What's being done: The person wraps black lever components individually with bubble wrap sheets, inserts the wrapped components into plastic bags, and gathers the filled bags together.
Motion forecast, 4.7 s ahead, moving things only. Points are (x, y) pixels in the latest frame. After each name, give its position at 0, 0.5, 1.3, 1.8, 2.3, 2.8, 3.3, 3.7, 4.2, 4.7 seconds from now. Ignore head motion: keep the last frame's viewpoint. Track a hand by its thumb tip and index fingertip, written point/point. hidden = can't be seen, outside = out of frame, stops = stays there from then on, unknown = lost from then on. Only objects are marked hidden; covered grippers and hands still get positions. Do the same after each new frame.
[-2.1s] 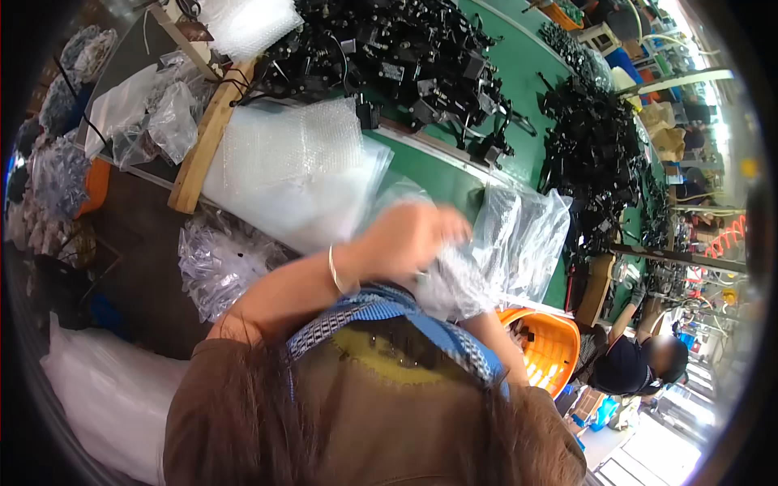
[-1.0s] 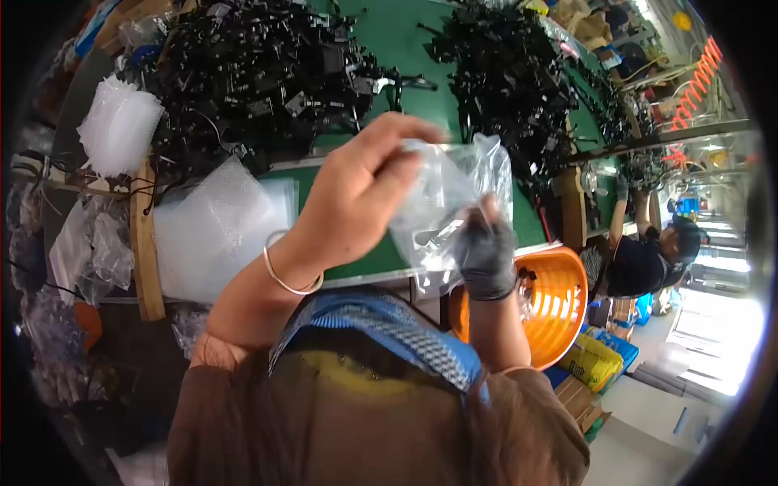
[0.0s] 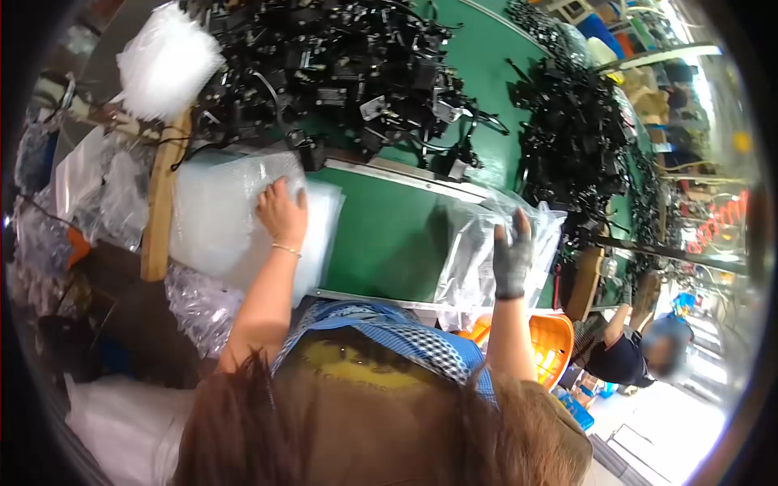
black brake lever: (458, 158) (458, 158) (313, 230) (295, 246) (285, 224) (292, 196) (288, 208) (289, 220) (383, 237) (396, 238)
bubble wrap sheet: (243, 188) (239, 187) (240, 197) (235, 204) (232, 200) (269, 184) (282, 216) (302, 227) (381, 229) (394, 234)
bubble wrap sheet: hidden hidden hidden hidden hidden hidden hidden (219, 191) (232, 217) (238, 209)
left hand: (300, 193)/(288, 185) (277, 226)/(277, 213) (280, 224)/(282, 215) (263, 218)/(264, 212) (258, 214)/(259, 201) (287, 229)/(293, 216) (318, 279)/(326, 269) (260, 231)/(244, 212) (298, 269)/(289, 260) (311, 253)/(292, 226)
right hand: (494, 226)/(513, 210) (481, 138)/(478, 124) (347, 279)/(353, 276) (339, 280)/(346, 274) (319, 271)/(323, 267) (305, 229)/(305, 226) (295, 225)/(292, 234) (323, 223)/(317, 225) (369, 274)/(397, 248) (393, 275)/(398, 267)

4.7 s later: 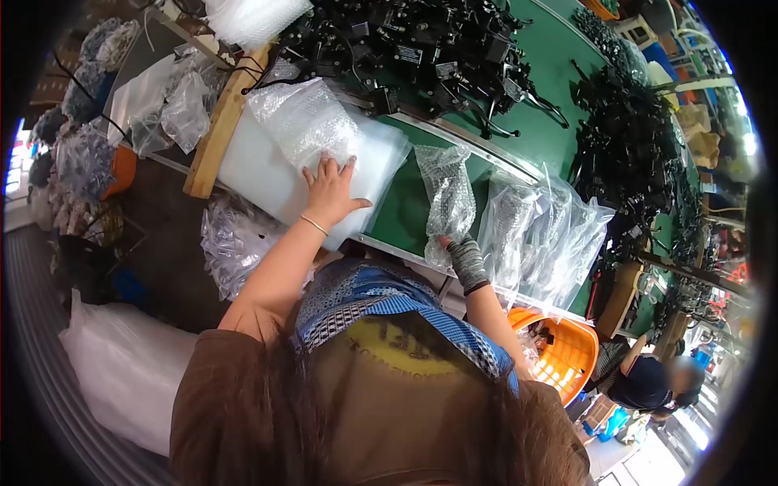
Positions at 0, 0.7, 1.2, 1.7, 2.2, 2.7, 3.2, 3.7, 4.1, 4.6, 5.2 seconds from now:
black brake lever: (450, 200) (456, 199) (487, 208) (452, 210) (424, 207) (405, 198) (414, 192) (419, 209) (429, 190) (406, 188) (472, 173)
bubble wrap sheet: (447, 198) (452, 193) (484, 204) (450, 210) (424, 211) (410, 205) (416, 199) (419, 213) (429, 190) (403, 191) (471, 174)
clear plastic bag: (346, 170) (360, 160) (375, 171) (369, 174) (371, 167) (363, 161) (361, 142) (389, 172) (417, 193) (406, 197) (469, 183)
left hand: (364, 193)/(351, 163) (364, 192)/(364, 190) (407, 198)/(393, 198) (399, 180)/(389, 180) (383, 167)/(385, 158) (369, 156)/(376, 148) (375, 189)/(387, 176) (411, 181)/(424, 174) (424, 154)/(434, 156) (434, 104)/(446, 103) (518, 338)/(526, 338)
right hand: (440, 236)/(445, 233) (454, 233)/(452, 236) (472, 258)/(472, 250) (451, 257)/(460, 252) (442, 250)/(439, 252) (437, 248)/(425, 253) (433, 232)/(430, 236) (440, 216)/(437, 198) (436, 205)/(432, 205) (468, 184)/(468, 187) (493, 217)/(486, 200)

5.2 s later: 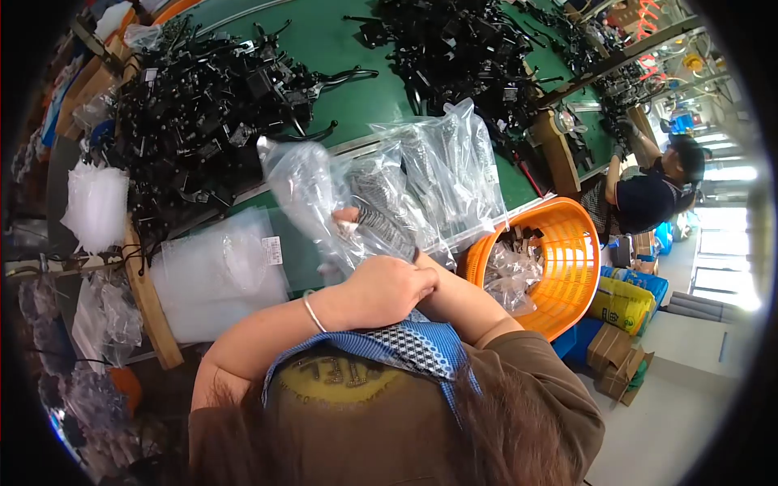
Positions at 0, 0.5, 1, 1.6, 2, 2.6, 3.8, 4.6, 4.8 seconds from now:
black brake lever: (310, 194) (440, 150) (448, 147) stops
bubble wrap sheet: (310, 197) (440, 150) (448, 147) stops
clear plastic bag: (314, 204) (440, 155) (449, 158) stops
black brake lever: (304, 122) (304, 122) (291, 140) (262, 263) (254, 258) (238, 266) (353, 199) (360, 227) (369, 243)
bubble wrap sheet: (219, 261) (219, 261) (219, 261) (205, 254) (200, 254) (200, 255) (378, 194) (375, 224) (388, 239)
left hand: (425, 301)/(435, 294) (257, 269)/(247, 265) (235, 272)/(215, 270) (236, 275)/(227, 257) (216, 265)/(209, 257) (206, 267)/(206, 255) (356, 295)/(344, 264) (307, 284)/(303, 280) (308, 275)/(308, 270)
right hand: (349, 214)/(336, 205) (440, 175)/(472, 155) (306, 147)/(315, 136) (301, 275)/(315, 276) (296, 278)/(309, 276) (277, 279)/(288, 285) (352, 250)/(350, 238) (388, 258)/(394, 251) (417, 279)/(413, 284)

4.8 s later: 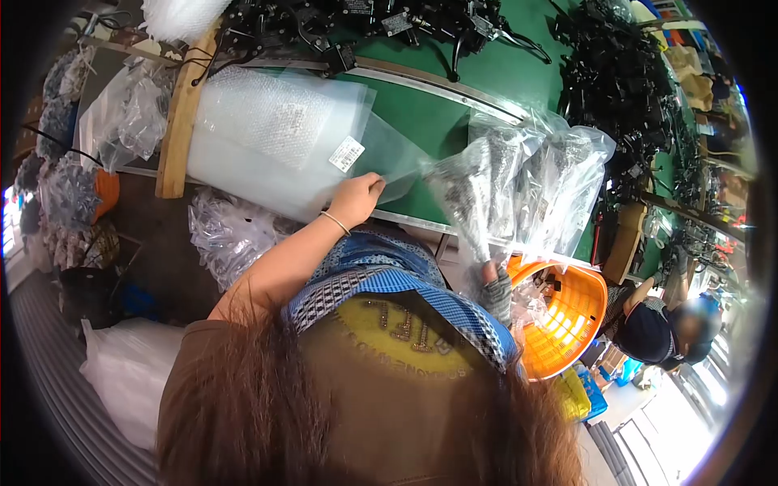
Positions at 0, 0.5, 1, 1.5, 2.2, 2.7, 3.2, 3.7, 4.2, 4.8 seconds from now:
black brake lever: (462, 200) (412, 202) (403, 174) (393, 218) (396, 227) (431, 181) (473, 178) (532, 177) (539, 178) (548, 180)
bubble wrap sheet: (462, 204) (415, 206) (404, 178) (403, 232) (405, 231) (432, 177) (471, 180) (532, 177) (539, 178) (548, 180)
clear plastic bag: (362, 158) (368, 154) (361, 146) (369, 167) (383, 197) (418, 170) (467, 186) (531, 184) (539, 184) (548, 185)
black brake lever: (339, 57) (339, 57) (339, 57) (339, 57) (339, 57) (339, 57) (339, 57) (339, 57) (334, 53) (404, 119)
bubble wrap sheet: (267, 117) (267, 117) (267, 117) (267, 117) (267, 117) (267, 117) (267, 117) (267, 117) (261, 97) (258, 93)
left hand: (379, 188)/(381, 183) (385, 175)/(391, 160) (371, 165)/(383, 151) (388, 175)/(400, 170) (369, 184)/(383, 178) (375, 145)/(388, 102) (510, 324)/(545, 319) (338, 145)/(323, 123) (317, 139)/(308, 126) (300, 133)/(297, 123)
right hand: (483, 263)/(472, 264) (446, 259)/(451, 254) (428, 231)/(439, 227) (407, 193)/(423, 159) (403, 182)/(413, 181) (461, 191)/(456, 187) (475, 216)/(447, 223) (521, 199)/(550, 186) (308, 32)/(320, 24) (395, 140)/(391, 134)

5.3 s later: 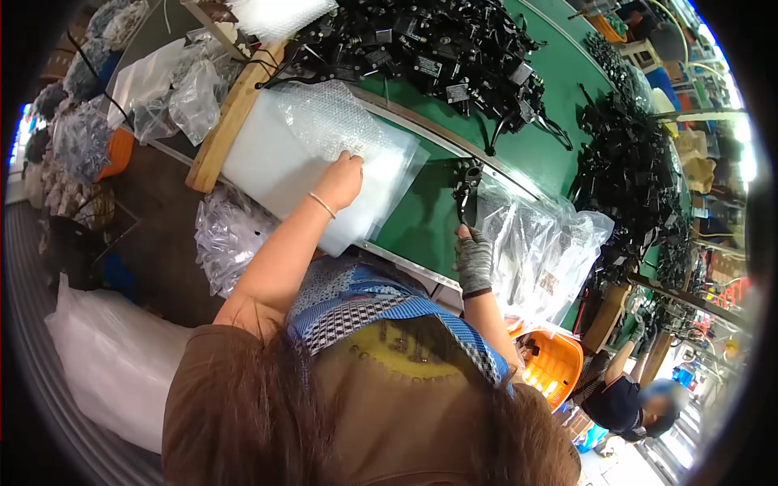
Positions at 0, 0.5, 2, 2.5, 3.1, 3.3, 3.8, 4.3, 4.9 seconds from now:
black brake lever: (468, 194) (451, 197) (449, 209) (392, 189) (376, 183) (370, 187) (396, 160) (425, 151) (430, 207)
bubble wrap sheet: (331, 122) (376, 152) (331, 136) (318, 139) (308, 151) (314, 149) (391, 102) (425, 148) (429, 209)
left hand: (359, 173)/(357, 169) (372, 181)/(380, 171) (358, 176)/(357, 173) (362, 166)/(364, 164) (350, 185)/(352, 172) (345, 166)/(350, 159) (370, 177)/(367, 149) (411, 224)/(406, 221) (410, 270)/(403, 262)
right hand: (459, 226)/(455, 231) (451, 252)/(444, 256) (449, 257)/(444, 260) (411, 245)/(418, 242) (404, 237)/(392, 244) (394, 244)/(394, 242) (421, 223)/(403, 225) (435, 216)/(438, 205) (428, 245)/(424, 243)

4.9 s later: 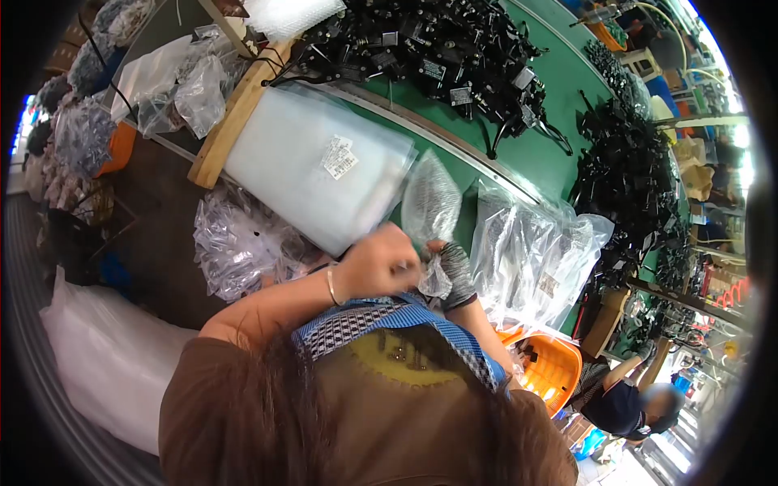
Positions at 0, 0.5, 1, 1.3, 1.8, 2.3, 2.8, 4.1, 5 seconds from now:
black brake lever: (432, 209) (459, 211) (424, 223) (415, 229) (418, 221) (393, 207) (411, 193) (475, 260) (587, 251)
bubble wrap sheet: (432, 209) (460, 215) (424, 226) (416, 232) (421, 228) (396, 212) (411, 193) (475, 260) (587, 251)
clear plastic bag: (322, 164) (328, 158) (331, 161) (329, 163) (324, 167) (323, 168) (349, 187) (510, 269) (599, 253)
left hand: (413, 268)/(406, 260) (364, 211)/(361, 205) (376, 203)/(368, 201) (374, 191)/(375, 194) (376, 196)/(381, 183) (358, 184)/(364, 168) (409, 246)/(428, 223) (436, 186)/(462, 158) (444, 240)/(446, 230)
right hand: (430, 246)/(426, 243) (454, 250)/(451, 254) (434, 283)/(436, 278) (427, 281)/(434, 275) (444, 264)/(428, 262) (419, 262)/(430, 255) (421, 255)/(426, 242) (508, 273)/(490, 280) (566, 275)/(576, 273)

